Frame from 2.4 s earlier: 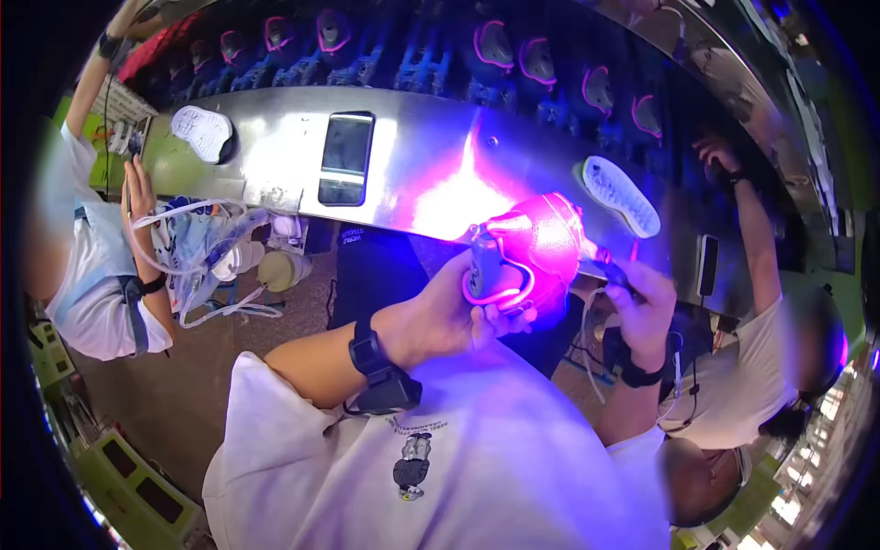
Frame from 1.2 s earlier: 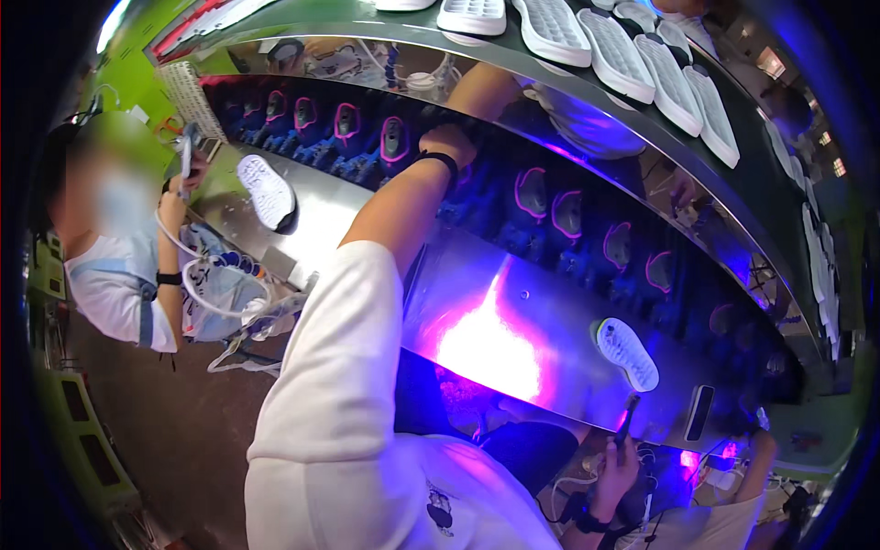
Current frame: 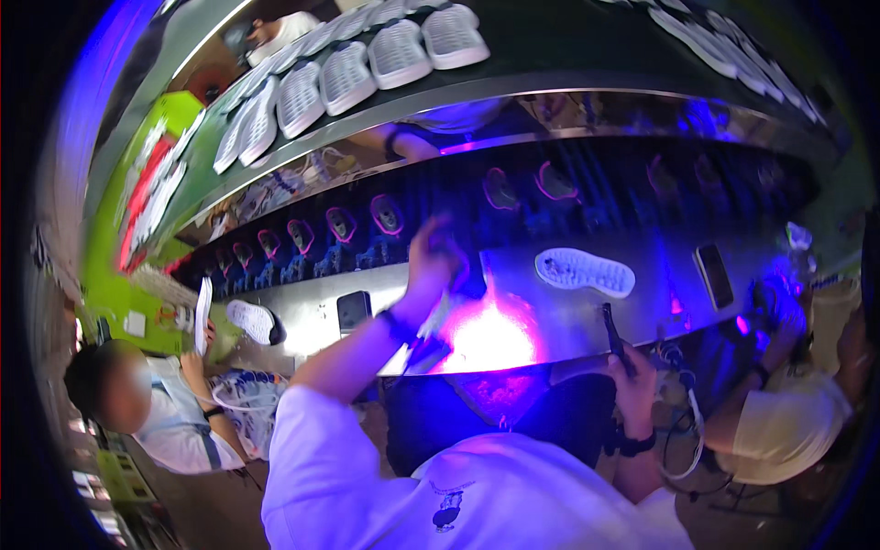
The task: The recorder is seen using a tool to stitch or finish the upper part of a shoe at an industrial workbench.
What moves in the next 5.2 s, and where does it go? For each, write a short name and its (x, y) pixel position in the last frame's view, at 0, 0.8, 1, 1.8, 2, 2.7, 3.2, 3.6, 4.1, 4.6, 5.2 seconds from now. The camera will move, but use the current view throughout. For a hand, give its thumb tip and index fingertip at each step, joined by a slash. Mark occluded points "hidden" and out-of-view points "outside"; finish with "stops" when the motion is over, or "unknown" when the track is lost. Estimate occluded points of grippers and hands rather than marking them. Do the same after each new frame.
black-handled brush tool: (615, 337) (574, 340) (530, 340) (532, 361) (539, 391) (548, 394) (581, 405) (604, 370) (582, 315) (579, 320) (586, 369)
dark shoe upper with pink laces: (461, 264) (454, 375) (451, 387) (456, 390) (455, 389) (477, 385) (500, 368) (507, 338) (501, 297) (512, 355) (521, 381)
left hand: (456, 265)/(455, 230) (487, 396)/(453, 348) (476, 421)/(469, 390) (476, 429)/(479, 407) (473, 427)/(478, 402) (507, 415)/(494, 372) (534, 385)/(508, 337) (547, 358)/(512, 297) (479, 342)/(474, 269) (512, 414)/(509, 324) (530, 397)/(528, 350)
right hand: (614, 359)/(619, 340) (580, 358)/(582, 341) (538, 353)/(540, 336) (541, 376)/(543, 360) (545, 403)/(543, 392) (557, 410)/(551, 396) (578, 432)/(575, 413) (604, 386)/(609, 366) (579, 335)/(580, 318) (588, 340)/(585, 321) (593, 384)/(589, 368)

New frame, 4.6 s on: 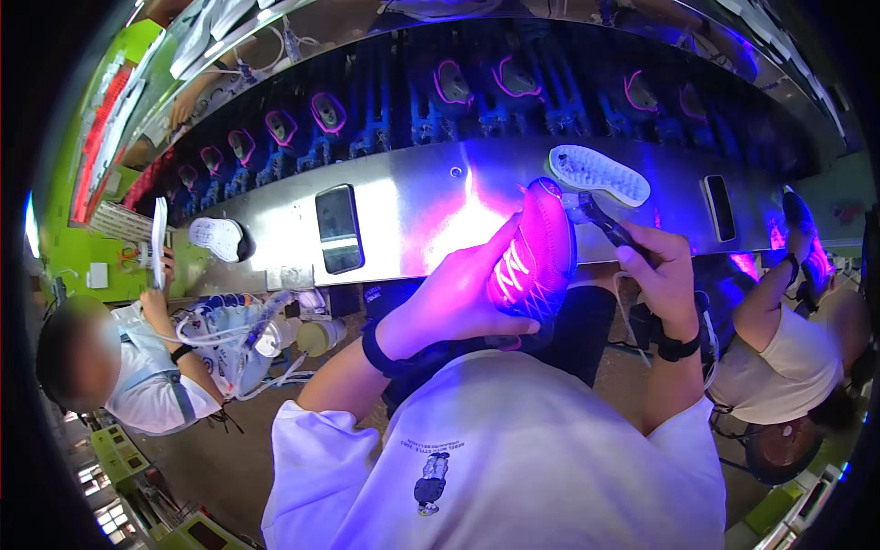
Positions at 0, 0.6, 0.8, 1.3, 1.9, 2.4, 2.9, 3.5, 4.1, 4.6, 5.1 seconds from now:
black-handled brush tool: (608, 227) (603, 284) (613, 251) (598, 238) (609, 296) (630, 313) (615, 256) (594, 266) (582, 258) (640, 234) (626, 222)
dark shoe upper with pink laces: (536, 258) (549, 291) (544, 282) (524, 275) (558, 284) (529, 275) (485, 275) (502, 267) (495, 209) (329, 105) (330, 114)
dark shoe upper with pink laces: (517, 78) (517, 78) (517, 78) (517, 78) (517, 78) (517, 78) (517, 78) (517, 78) (517, 78) (517, 78) (427, 59)
left hand: (530, 330)/(528, 221) (556, 311)/(547, 254) (551, 300)/(542, 254) (535, 297)/(537, 242) (559, 288)/(537, 236) (529, 254)/(522, 229) (456, 243)/(491, 250) (475, 267)/(535, 293) (498, 207)/(504, 159) (355, 88)/(338, 87) (457, 63)/(432, 51)
right hand: (618, 251)/(614, 229) (610, 302)/(607, 283) (617, 276)/(617, 256) (608, 258)/(606, 241) (619, 317)/(616, 296) (639, 338)/(637, 317) (633, 281)/(627, 248) (598, 283)/(595, 257) (586, 278)/(589, 253) (639, 267)/(642, 245) (622, 254)/(626, 232)

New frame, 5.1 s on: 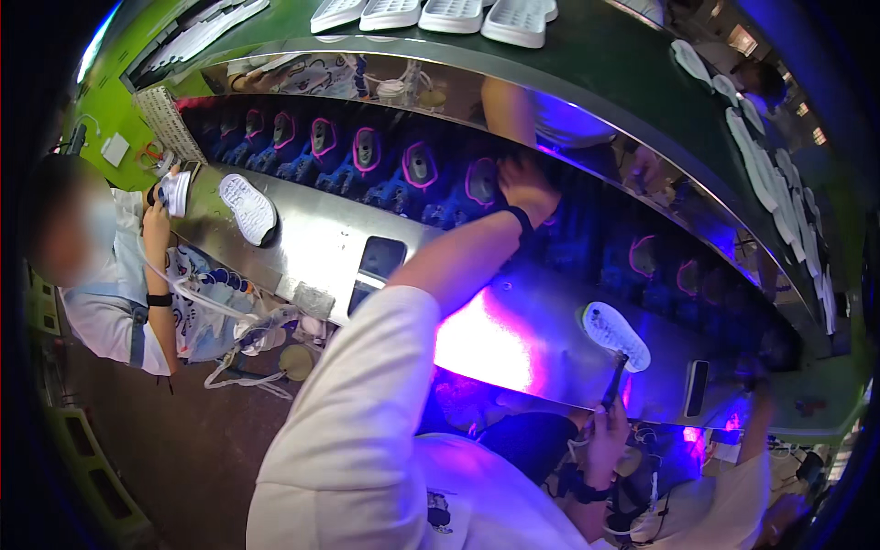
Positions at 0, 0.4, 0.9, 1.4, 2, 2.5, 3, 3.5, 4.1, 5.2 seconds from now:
black-handled brush tool: (613, 382) (617, 410) (633, 407) (560, 381) (546, 390) (548, 394) (543, 424) (555, 433) (578, 448) (623, 369)
dark shoe upper with pink laces: (536, 186) (544, 311) (513, 353) (492, 388) (492, 389) (493, 388) (496, 391) (513, 394) (547, 391) (562, 356)
left hand: (538, 175)/(522, 151) (537, 303)/(556, 271) (536, 386)/(560, 359) (499, 433)/(505, 390) (480, 442)/(496, 417) (477, 438)/(499, 418) (486, 432)/(509, 409) (510, 433)/(537, 396) (567, 415)/(575, 374) (526, 389)/(564, 317)
right hand: (598, 408)/(609, 390) (610, 425)/(615, 415) (620, 423)/(629, 408) (568, 397)/(574, 383) (546, 406)/(550, 390) (549, 410)/(553, 396) (543, 440)/(542, 424) (554, 448)/(554, 433) (565, 468)/(568, 454) (617, 389)/(618, 373)

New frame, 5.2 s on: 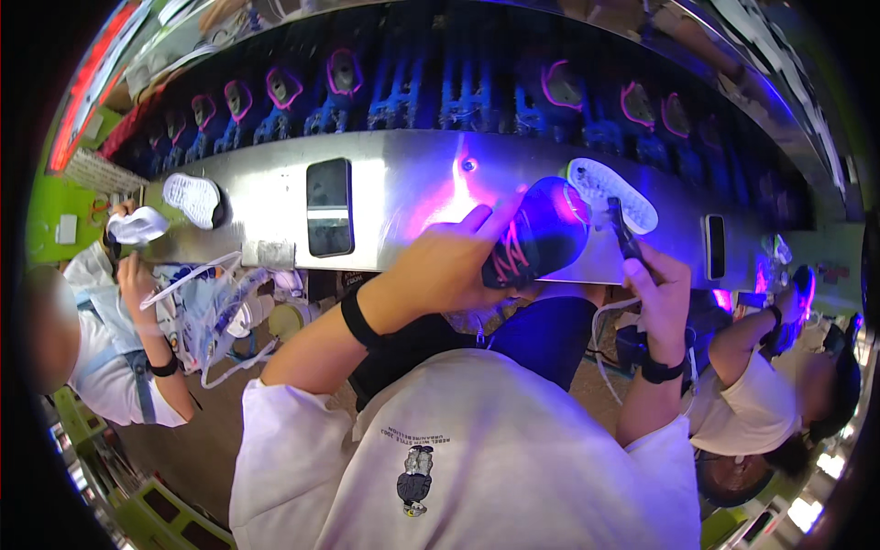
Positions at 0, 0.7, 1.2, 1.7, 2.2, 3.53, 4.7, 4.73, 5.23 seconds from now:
black-handled brush tool: (624, 236) (632, 280) (617, 298) (601, 299) (634, 345) (669, 273) (620, 227) (622, 243) (637, 268)
dark shoe upper with pink laces: (536, 234) (584, 311) (574, 315) (547, 282) (568, 285) (565, 282) (565, 266) (563, 257) (451, 93)
left hand: (505, 286)/(523, 183) (567, 361)/(581, 264) (569, 328)/(561, 274) (544, 290)/(529, 238) (566, 280)/(549, 241) (506, 257)/(551, 278) (540, 277)/(564, 222) (542, 279)/(566, 213) (466, 86)/(427, 62)
right hand: (622, 264)/(621, 243) (639, 306)/(638, 283) (617, 320)/(617, 299) (610, 324)/(601, 308) (634, 368)/(635, 348) (680, 297)/(685, 262) (617, 259)/(626, 239) (615, 256)/(625, 237) (630, 300)/(636, 276)

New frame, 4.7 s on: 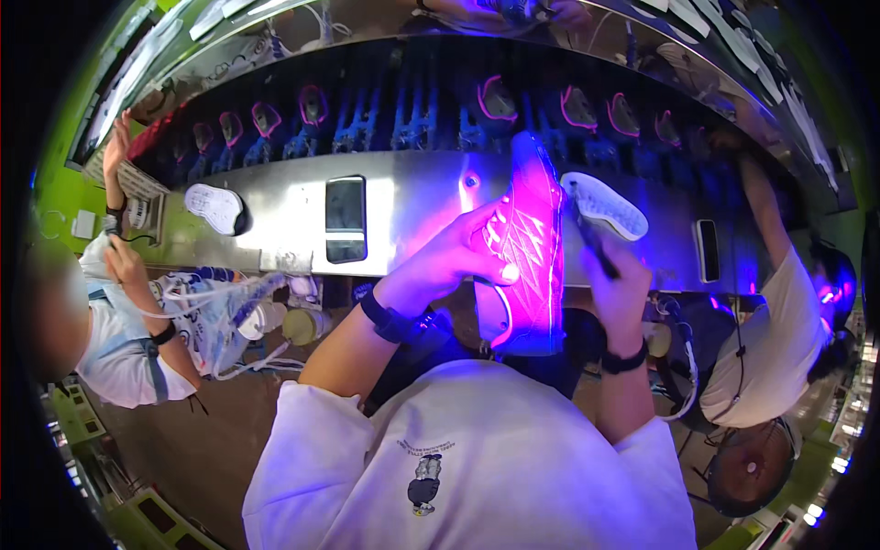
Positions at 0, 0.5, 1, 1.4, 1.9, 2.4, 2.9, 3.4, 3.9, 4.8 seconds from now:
black-handled brush tool: (594, 242) (618, 267) (624, 275) (616, 265) (617, 272) (611, 270) (615, 273) (545, 250) (547, 283) (570, 315)
dark shoe upper with pink laces: (527, 252) (437, 109) (378, 92) stops
dark shoe upper with pink laces: (577, 109) (577, 109) (577, 109) (577, 109) (560, 105) (565, 253) (531, 247) (491, 291) (493, 292) (519, 292)
left hand: (511, 272)/(535, 216) (452, 106)/(417, 84) (479, 47)/(465, 32) (468, 73)/(453, 60) (547, 94)/(526, 69) (497, 267)/(526, 232) (538, 268)/(538, 209) (493, 336)/(503, 305) (492, 335)/(500, 315) (532, 325)/(537, 278)
right hand: (588, 254)/(597, 236) (612, 298)/(618, 276) (619, 298)/(625, 280) (612, 291)/(618, 270) (613, 296)/(621, 278) (612, 287)/(618, 275) (615, 295)/(619, 281) (553, 266)/(552, 256) (553, 301)/(552, 286) (576, 334)/(571, 316)

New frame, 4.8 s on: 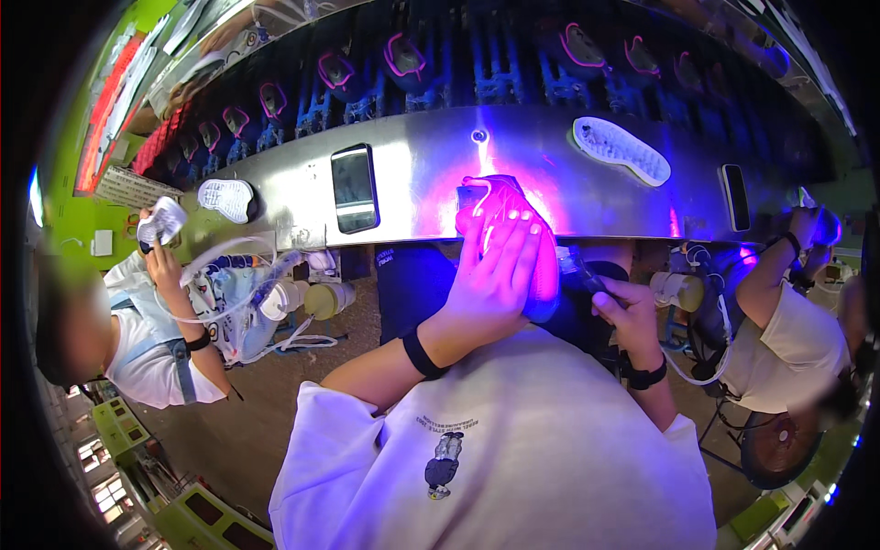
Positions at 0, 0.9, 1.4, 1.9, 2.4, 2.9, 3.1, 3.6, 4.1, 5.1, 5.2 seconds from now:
black-handled brush tool: (584, 275) (643, 273) (653, 196) (628, 178) (644, 219) (632, 255) (626, 219) (637, 271) (672, 272) (628, 224) (629, 229)
dark shoe upper with pink laces: (512, 247) (566, 203) (536, 148) (546, 191) (598, 238) (592, 245) (584, 243) (564, 209) (574, 230) (537, 220) (539, 221)
left hand: (538, 289)/(534, 232) (605, 234)/(581, 169) (570, 186)/(557, 99) (532, 268)/(531, 155) (584, 301)/(589, 197) (583, 259)/(572, 221) (580, 258)/(572, 218) (557, 221)/(548, 179) (553, 206)/(562, 212) (511, 227)/(558, 238) (512, 229)/(560, 241)
right hand: (593, 297)/(587, 277) (644, 296)/(652, 275) (651, 214)/(655, 189) (636, 206)/(632, 184) (657, 244)/(652, 225) (639, 278)/(637, 257) (636, 244)/(633, 227) (650, 290)/(645, 278) (677, 297)/(678, 274) (631, 246)/(632, 215) (630, 252)/(632, 222)

